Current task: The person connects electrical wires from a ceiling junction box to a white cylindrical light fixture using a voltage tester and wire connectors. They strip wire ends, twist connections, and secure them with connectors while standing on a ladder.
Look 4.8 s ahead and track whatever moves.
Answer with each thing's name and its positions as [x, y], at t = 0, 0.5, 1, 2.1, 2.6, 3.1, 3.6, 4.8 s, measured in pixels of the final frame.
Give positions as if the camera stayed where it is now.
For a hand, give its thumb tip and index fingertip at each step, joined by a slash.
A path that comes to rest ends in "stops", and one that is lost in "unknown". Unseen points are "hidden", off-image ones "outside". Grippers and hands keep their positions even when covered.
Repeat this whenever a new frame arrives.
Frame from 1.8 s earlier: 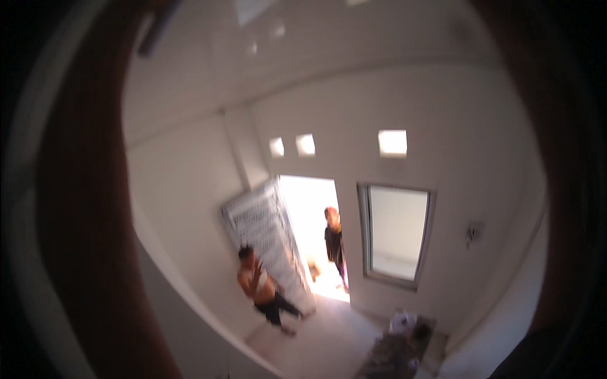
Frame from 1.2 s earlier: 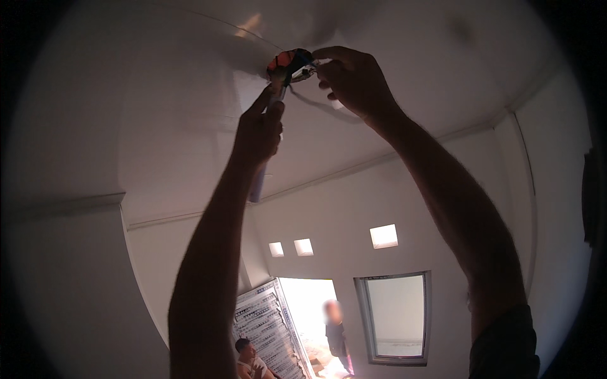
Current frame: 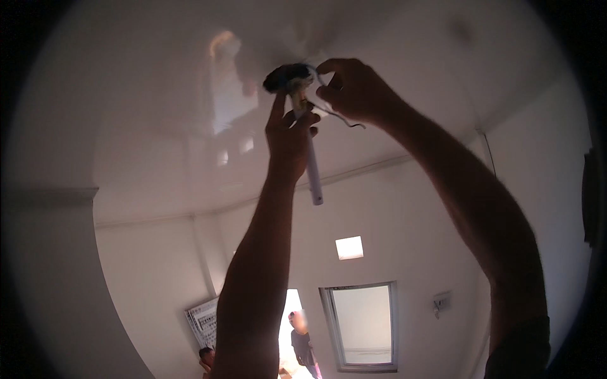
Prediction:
white metal rod with brass bracket: [309, 150] [319, 98] hidden [335, 150] [317, 152] [336, 138] [322, 141] [321, 144]
short blue wire: [321, 83] hidden hidden [311, 93] [315, 87] [323, 80] [312, 79] [318, 93]
left hand: [312, 112]/[289, 85] [318, 100]/[301, 85] [326, 110]/[315, 87] [327, 114]/[317, 93] [291, 99]/[300, 97] [299, 88]/[301, 95] [291, 77]/[287, 82] [289, 86]/[288, 81]

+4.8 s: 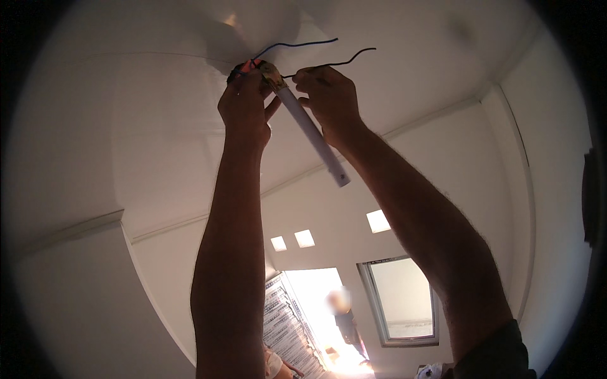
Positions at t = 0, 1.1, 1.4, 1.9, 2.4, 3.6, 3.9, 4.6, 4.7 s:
white metal rod with brass bracket: [304, 125] [283, 149] [292, 157] [283, 163] [292, 157] [287, 157] [277, 156] [262, 160] [282, 147]
short blue wire: [289, 74] [277, 88] [262, 66] [268, 71] [282, 84] [273, 72] [271, 69] [265, 70] [295, 57]
left hand: [257, 75]/[257, 69] [272, 101]/[256, 95] [280, 105]/[260, 94] [280, 109]/[260, 93] [287, 108]/[268, 89] [282, 106]/[271, 90] [276, 106]/[272, 91] [263, 103]/[268, 93] [282, 100]/[281, 87]
right hand: [297, 76]/[297, 76] [296, 87]/[291, 82] [271, 86]/[265, 84] [281, 91]/[269, 85] [303, 79]/[301, 79] [277, 85]/[280, 86] [275, 83]/[276, 84] [270, 82]/[277, 83] [288, 78]/[292, 78]

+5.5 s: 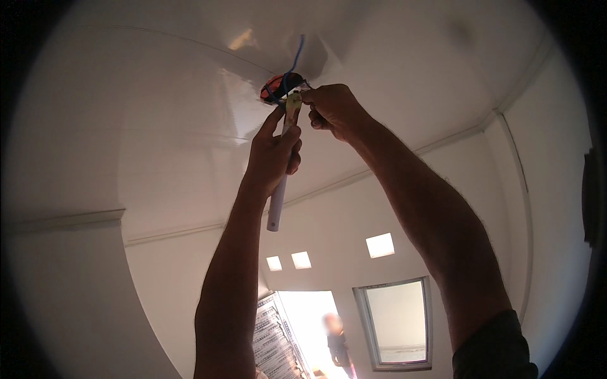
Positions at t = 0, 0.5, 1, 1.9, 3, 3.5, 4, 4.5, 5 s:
white metal rod with brass bracket: [283, 166] [278, 173] [266, 186] [272, 213] [316, 223] [316, 223] [325, 228] [320, 229] [317, 227]
short blue wire: [305, 85] [312, 105] [324, 102] [345, 91] [286, 138] stops
long black wire: hidden hidden [277, 116] [277, 116] [281, 182] [280, 187] [284, 185] [283, 190] [288, 192]
long blue wire: hidden hidden [279, 118] [279, 118] [285, 180] [284, 184] [288, 181] [287, 187] [292, 190]
left hand: [298, 129]/[289, 109] [292, 139]/[284, 117] [290, 158]/[282, 128] [286, 185]/[282, 157] [327, 215]/[305, 194] [323, 214]/[307, 206] [334, 222]/[330, 212] [329, 224]/[312, 214] [324, 225]/[311, 215]
right hand: [299, 95]/[305, 103] [306, 104]/[306, 107] [328, 93]/[322, 89] [336, 88]/[330, 91] [314, 175]/[308, 166] [309, 181]/[310, 168] [314, 175]/[316, 168] [309, 179]/[310, 172] [311, 182]/[310, 174]

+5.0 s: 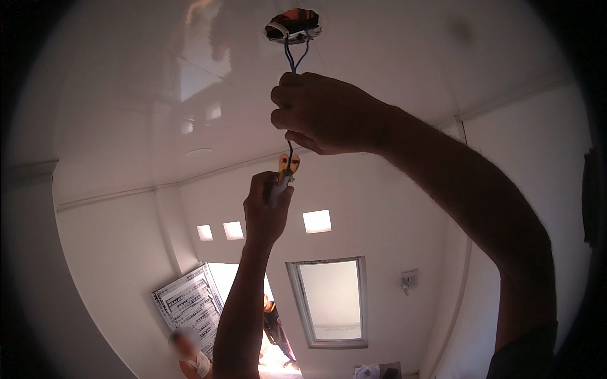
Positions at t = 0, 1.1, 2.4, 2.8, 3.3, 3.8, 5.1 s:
white metal rod with brass bracket: [279, 191] [303, 266] [299, 240] [306, 236] [204, 244] [276, 269] [253, 209]
long black wire: [289, 133] [314, 154] [312, 149] [361, 130] [395, 117] [294, 148] [341, 139]
long blue wire: [291, 133] [316, 158] [309, 155] [329, 150] [243, 148] [299, 147] [283, 136]
left hand: [288, 190]/[274, 177] [316, 253]/[312, 251] [314, 205]/[314, 208] [328, 211]/[327, 208] [211, 215]/[211, 211] [280, 234]/[287, 234] [274, 165]/[272, 163]
right hand: [292, 135]/[295, 124] [310, 130]/[311, 121] [317, 192]/[320, 184] [371, 181]/[371, 178] [401, 163]/[393, 159] [294, 217]/[296, 206] [339, 192]/[334, 182]

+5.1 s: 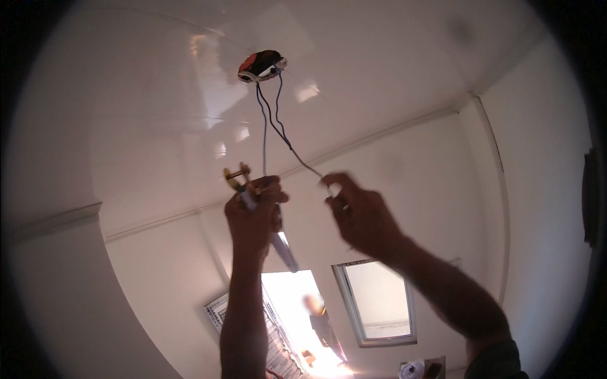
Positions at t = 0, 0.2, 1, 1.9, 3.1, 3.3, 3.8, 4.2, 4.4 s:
white metal rod with brass bracket: [265, 221] [216, 220] [269, 250] [282, 275] [271, 274] [276, 257] [276, 249] [275, 251] [280, 240]
long black wire: [302, 161] [349, 97] [306, 174] [304, 169] [301, 171] [313, 162] [318, 156] [316, 159] [314, 162]
long blue wire: [265, 166] [226, 167] [272, 187] [270, 182] [274, 183] [282, 167] [291, 158] [290, 165] [287, 163]
left hand: [275, 184]/[275, 182] [224, 186]/[226, 187] [287, 224]/[287, 220] [309, 265]/[292, 238] [293, 259]/[279, 248] [295, 244]/[280, 232] [277, 230]/[258, 213] [273, 234]/[253, 217] [286, 238]/[268, 215]
right hand: [332, 197]/[328, 189] [404, 121]/[397, 112] [331, 214]/[329, 222] [283, 212]/[283, 204] [278, 216]/[282, 208] [288, 198]/[292, 190] [293, 193]/[299, 186] [292, 201]/[295, 194] [293, 199]/[297, 192]

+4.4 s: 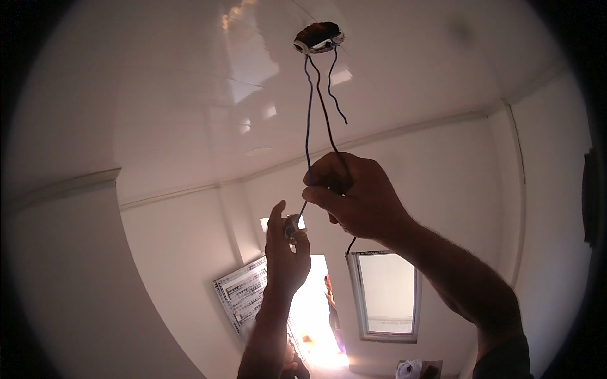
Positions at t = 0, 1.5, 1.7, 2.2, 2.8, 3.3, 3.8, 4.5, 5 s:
white metal rod with brass bracket: [292, 233] [297, 269] [299, 266] [300, 252] [291, 237] [285, 244] [279, 256] [303, 253] [301, 259]
long black wire: [339, 153] [378, 226] [373, 229] [385, 235] [341, 143] [337, 131] [270, 147] [306, 145] [304, 143]
long blue wire: [307, 152] hidden hidden hidden [285, 136] [277, 135] [267, 143] [288, 144] [288, 143]
left hand: [300, 231]/[282, 204] [317, 215]/[311, 192] [308, 200]/[295, 177] [316, 187]/[312, 174] [292, 215]/[304, 187] [281, 195]/[286, 180] [269, 190]/[283, 194] [292, 213]/[305, 195] [295, 226]/[305, 207]
right hand: [310, 194]/[316, 185] [350, 190]/[338, 182] [350, 198]/[340, 191] [355, 202]/[347, 195] [361, 154]/[313, 150] [371, 163]/[344, 147] [277, 175]/[272, 158] [307, 185]/[305, 178] [305, 176]/[303, 171]

